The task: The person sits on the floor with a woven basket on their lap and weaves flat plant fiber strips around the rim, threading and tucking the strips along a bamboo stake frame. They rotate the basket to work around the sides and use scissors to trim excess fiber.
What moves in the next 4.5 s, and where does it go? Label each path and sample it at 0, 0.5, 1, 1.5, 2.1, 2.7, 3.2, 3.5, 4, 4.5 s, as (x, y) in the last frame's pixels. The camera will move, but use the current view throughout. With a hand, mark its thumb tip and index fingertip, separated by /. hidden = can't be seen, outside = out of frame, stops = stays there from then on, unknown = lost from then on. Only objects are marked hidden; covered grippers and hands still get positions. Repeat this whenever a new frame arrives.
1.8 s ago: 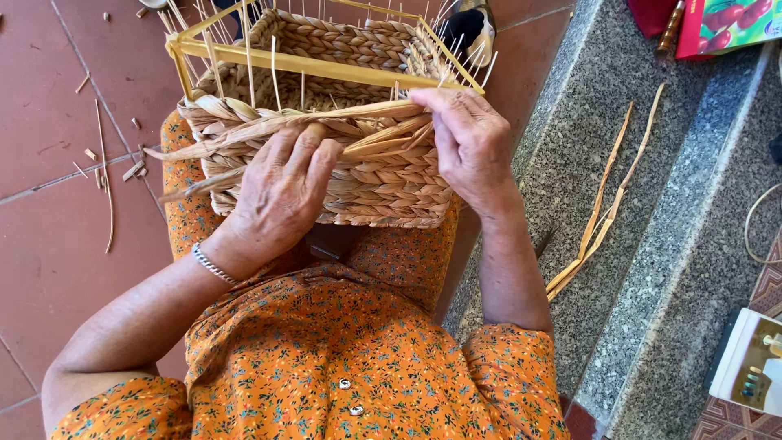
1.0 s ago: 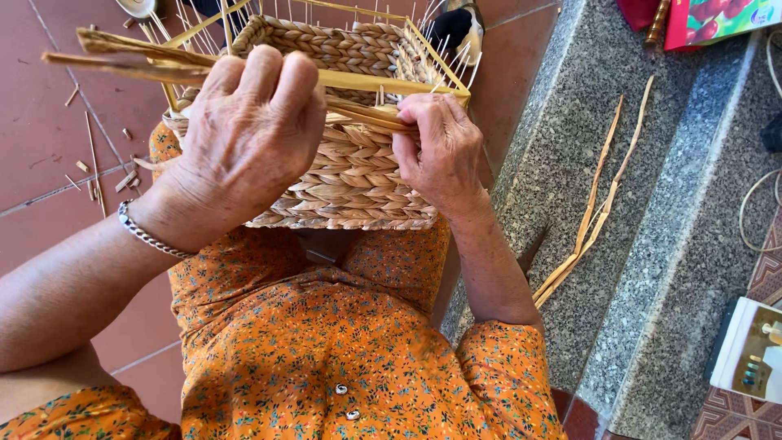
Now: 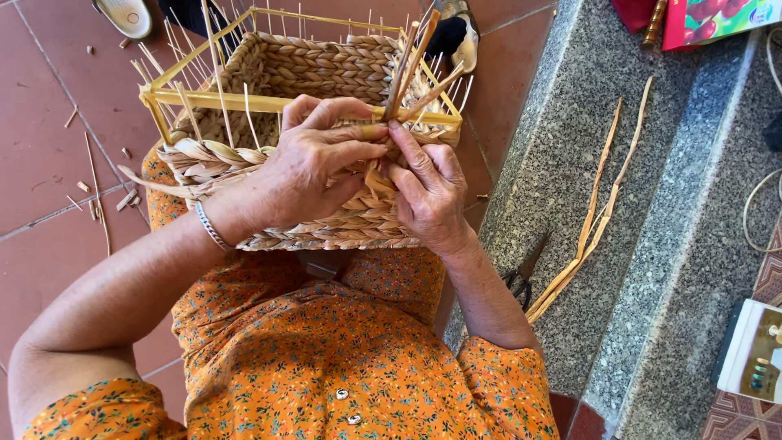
woven rectangular basket: (312, 141) (322, 153) (320, 152) (323, 149) (320, 147) stops
short bunch of fiber strips: (401, 100) (401, 145) (386, 156) (370, 134) (378, 146) hidden hidden hidden hidden hidden
bunch of flat fiber strips: (226, 183) (226, 183) (226, 183) (226, 183) (226, 183) (226, 183) (226, 183) (304, 176) (319, 166) (345, 192)
left hand: (360, 179)/(383, 151) (353, 137)/(370, 129) (375, 160)/(396, 159) (339, 81)/(341, 63) (354, 119)/(354, 124) (321, 138)/(321, 140) (314, 129)/(308, 134) (305, 169)/(307, 139) (309, 147)/(308, 120) (337, 208)/(312, 214)
right hand: (393, 170)/(389, 162) (394, 200)/(391, 193) (398, 201)/(394, 192) (393, 167)/(413, 152) (428, 153)/(433, 123) (415, 150)/(409, 125) (420, 144)/(429, 111) (474, 150)/(479, 145) (453, 174)/(454, 173) (413, 198)/(407, 190)

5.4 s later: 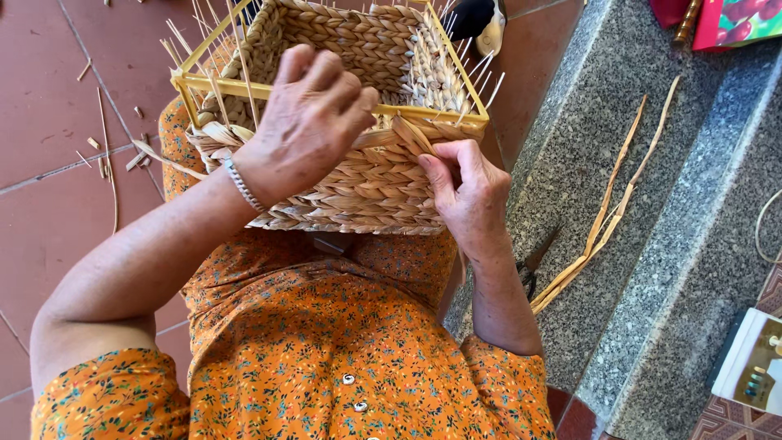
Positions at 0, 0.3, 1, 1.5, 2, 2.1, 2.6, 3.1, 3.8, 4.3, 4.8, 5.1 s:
woven rectangular basket: (340, 120) (339, 119) (345, 124) (338, 126) (342, 126) (340, 124) (350, 129) (354, 127) (353, 129) (360, 125) (357, 126) (353, 127)
bunch of flat fiber strips: (425, 153) (423, 151) (444, 166) (446, 169) (448, 166) (445, 166) (435, 153) (450, 155) (456, 155) (465, 152) (466, 152) (452, 156)
long flat fiber strip bunch: (354, 141) (354, 141) (354, 141) (354, 141) (354, 141) (354, 141) (354, 141) (354, 141) (354, 141) (354, 141) (354, 141) (309, 165)
left hand: (368, 125)/(367, 93) (379, 122)/(370, 101) (422, 109)/(411, 109) (410, 126)/(409, 117) (414, 125)/(411, 121) (406, 122)/(403, 117) (344, 26)/(340, 16) (302, 111)/(300, 87) (286, 99)/(264, 90) (289, 87)/(287, 90) (264, 88)/(259, 76) (293, 163)/(283, 135)
right hand: (421, 155)/(439, 151) (418, 159)/(438, 156) (409, 170)/(435, 173) (397, 173)/(427, 170) (396, 173)/(425, 173) (399, 174)/(426, 174) (436, 168)/(459, 167) (458, 163)/(480, 167) (464, 165)/(485, 168) (475, 163)/(497, 167) (476, 164)/(497, 165) (461, 171)/(483, 170)

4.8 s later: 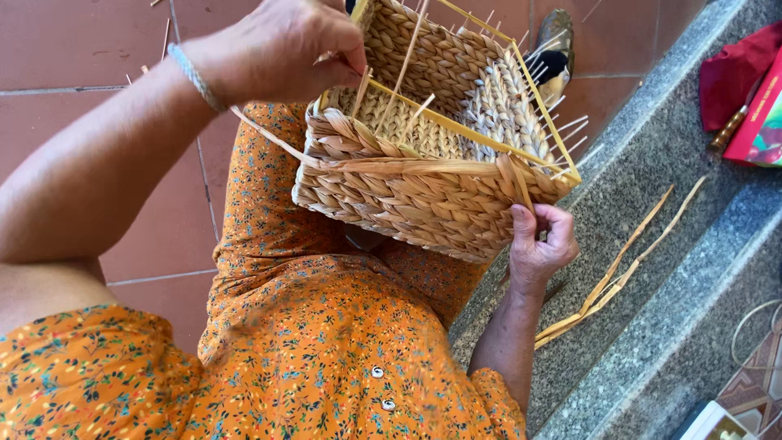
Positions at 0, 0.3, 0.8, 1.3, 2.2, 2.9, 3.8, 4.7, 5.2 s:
woven rectangular basket: (428, 141) (415, 138) (415, 137) (408, 134) (410, 130) (414, 122) (416, 130) (411, 131) (401, 129)
bunch of flat fiber strips: (522, 196) (507, 197) (488, 193) (478, 190) (463, 190) (443, 182) (452, 184) (489, 272) (482, 225)
long flat fiber strip bunch: (373, 165) (378, 164) (351, 144) (437, 151) hidden hidden hidden (478, 148) (503, 177)
left hand: (355, 80)/(353, 67) (364, 160)/(370, 133) (419, 161)/(434, 140) (441, 116)/(437, 106) (484, 143)/(511, 124) (486, 121)/(473, 114) (528, 110)/(524, 80) (459, 148)/(457, 141) (465, 149)/(462, 143)
right hand: (516, 206)/(533, 212) (502, 208)/(520, 213) (486, 204)/(501, 209) (475, 202)/(493, 208) (454, 200)/(475, 206) (429, 191)/(458, 200) (488, 171)/(500, 155) (491, 157)/(498, 155) (518, 184)/(523, 197)

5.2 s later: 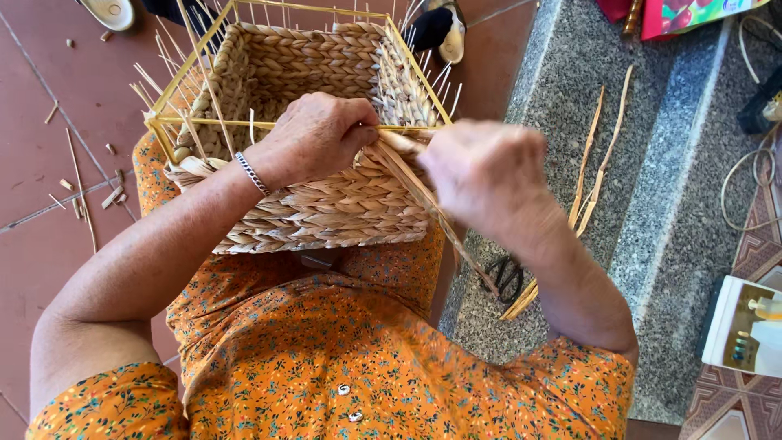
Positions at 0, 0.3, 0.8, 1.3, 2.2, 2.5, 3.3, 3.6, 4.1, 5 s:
bunch of flat fiber strips: (422, 198) (415, 190) (428, 202) (434, 206) (389, 189) (365, 130) (494, 119) (483, 138) (482, 159) (480, 146)
long flat fiber strip bunch: (409, 147) (463, 160) (456, 169) (428, 156) hidden hidden hidden hidden hidden hidden
left hand: (373, 134)/(370, 130) (371, 133)/(374, 129) (362, 139)/(375, 117) (374, 168)/(399, 145) (380, 143)/(381, 128) (386, 131)/(382, 96) (396, 155)/(401, 128) (381, 150)/(391, 136) (376, 166)/(387, 151) (375, 170)/(378, 157)
right hand: (423, 147)/(434, 157) (429, 223)/(448, 229) (485, 197)/(497, 191) (434, 169)/(445, 164) (386, 148)/(402, 102) (389, 146)/(394, 139) (406, 135)/(406, 104) (420, 126)/(427, 113) (413, 151)/(438, 129) (391, 132)/(427, 123)

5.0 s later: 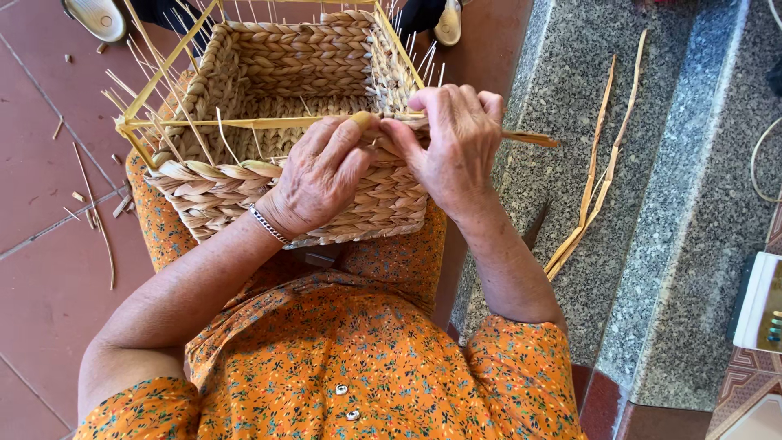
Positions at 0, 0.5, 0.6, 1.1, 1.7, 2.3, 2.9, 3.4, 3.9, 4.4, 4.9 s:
bunch of flat fiber strips: (458, 132) (443, 155) (442, 149) (430, 144) (450, 147) (450, 147) (450, 147) (450, 147) (450, 147) (438, 160) (442, 161)
long flat fiber strip bunch: hidden (389, 149) (400, 158) (407, 171) (410, 171) (468, 128) (424, 75) (437, 101) (430, 118) (420, 134) (417, 135)
left hand: (366, 163)/(367, 150) (371, 108)/(372, 104) (369, 98)/(371, 100) (371, 105)/(373, 102) (377, 111)/(382, 76) (390, 142)/(400, 121) (389, 116)/(388, 105) (401, 137)/(412, 122) (385, 143)/(399, 126) (391, 108)/(391, 99) (386, 115)/(383, 108)
right hand: (381, 122)/(417, 110) (400, 145)/(417, 144) (409, 144)/(427, 140) (430, 142)/(451, 151) (404, 185)/(426, 172) (476, 117)/(490, 120) (412, 112)/(414, 99) (406, 146)/(412, 141) (418, 120)/(444, 113) (437, 141)/(449, 135) (416, 179)/(441, 148)

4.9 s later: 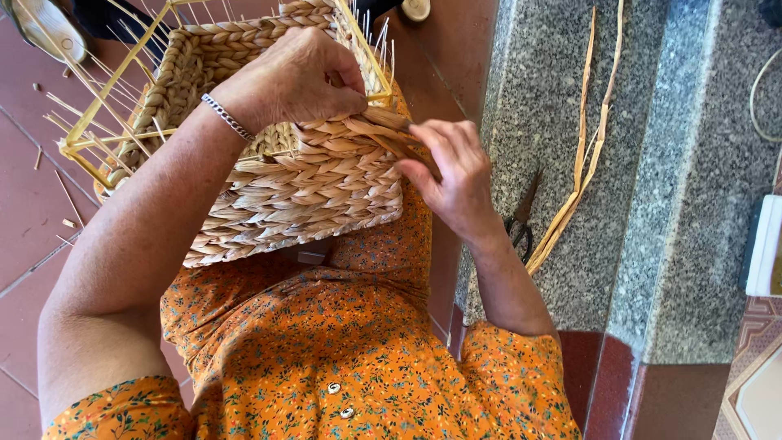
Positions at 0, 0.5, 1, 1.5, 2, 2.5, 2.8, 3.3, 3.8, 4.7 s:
bunch of flat fiber strips: (401, 144) (409, 153) (416, 137) (374, 128) (369, 135) (373, 135) (371, 107) (353, 61) (349, 65) (379, 86)
left hand: (355, 103)/(352, 96) (357, 104)/(352, 100) (365, 109)/(365, 101) (370, 116)/(375, 110) (364, 115)/(381, 110) (366, 120)/(379, 117) (354, 83)/(360, 94) (344, 38)/(351, 64) (354, 15)/(356, 24) (355, 108)/(356, 103)
right hand: (394, 165)/(416, 129) (417, 172)/(422, 146) (420, 132)/(421, 126) (380, 133)/(377, 123) (381, 139)/(379, 128) (390, 141)/(383, 125) (381, 141)/(389, 119) (373, 136)/(368, 116) (379, 141)/(375, 113) (376, 115)/(372, 98)

